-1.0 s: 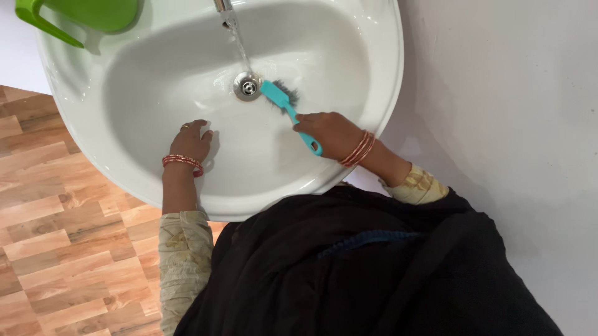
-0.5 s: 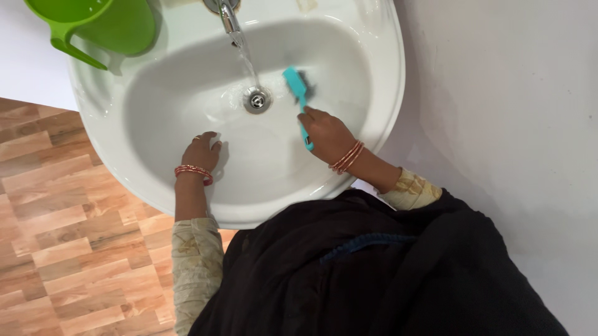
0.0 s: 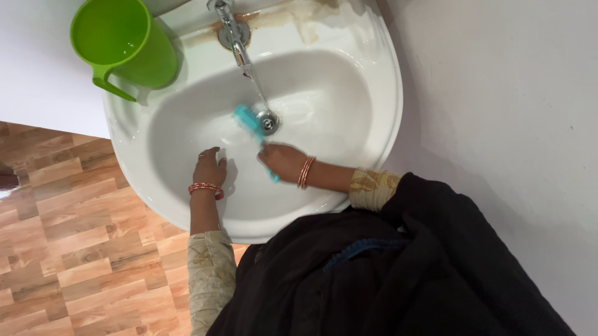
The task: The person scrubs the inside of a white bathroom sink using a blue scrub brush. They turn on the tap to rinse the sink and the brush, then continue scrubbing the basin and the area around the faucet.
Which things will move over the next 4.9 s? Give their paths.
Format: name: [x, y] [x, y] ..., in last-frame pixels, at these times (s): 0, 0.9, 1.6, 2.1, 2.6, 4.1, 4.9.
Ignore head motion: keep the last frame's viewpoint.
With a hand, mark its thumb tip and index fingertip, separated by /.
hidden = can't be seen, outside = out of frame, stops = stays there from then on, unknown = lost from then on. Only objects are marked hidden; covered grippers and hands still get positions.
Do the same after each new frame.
blue scrub brush: [259, 137] [231, 71] [266, 13] [240, 27] [217, 80] [226, 71] [235, 76]
left hand: [222, 159]/[217, 148] [256, 161]/[251, 149] [257, 167]/[256, 153] [261, 164]/[259, 150] [260, 162]/[259, 147] [260, 155]/[258, 141] [259, 154]/[255, 141]
right hand: [272, 172]/[266, 164] [254, 113]/[234, 88] [273, 61]/[264, 29] [257, 73]/[239, 40] [259, 125]/[234, 96] [257, 117]/[235, 87] [256, 69]/[249, 67]

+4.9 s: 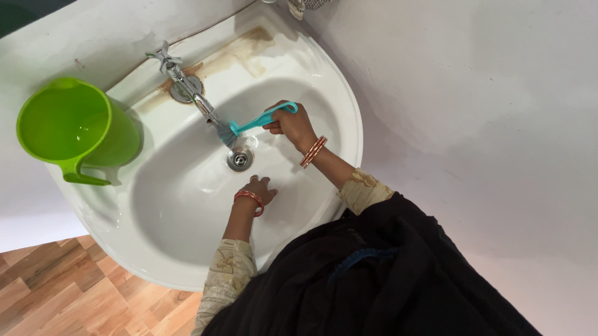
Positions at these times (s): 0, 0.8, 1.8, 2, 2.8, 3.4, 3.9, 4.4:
blue scrub brush: [256, 122] [265, 67] [349, 118] [351, 82] [351, 36] [361, 44] [397, 99] [391, 116]
left hand: [275, 191]/[266, 180] [273, 181]/[261, 171] [269, 166]/[248, 146] [269, 168]/[250, 148] [269, 166]/[252, 148] [270, 161]/[255, 143] [277, 162]/[262, 142] [284, 160]/[271, 139]
right hand: [276, 113]/[267, 112] [282, 97]/[266, 76] [368, 157]/[352, 131] [369, 125]/[357, 101] [353, 63]/[346, 42] [374, 79]/[366, 54] [412, 135]/[403, 107] [407, 144]/[398, 122]

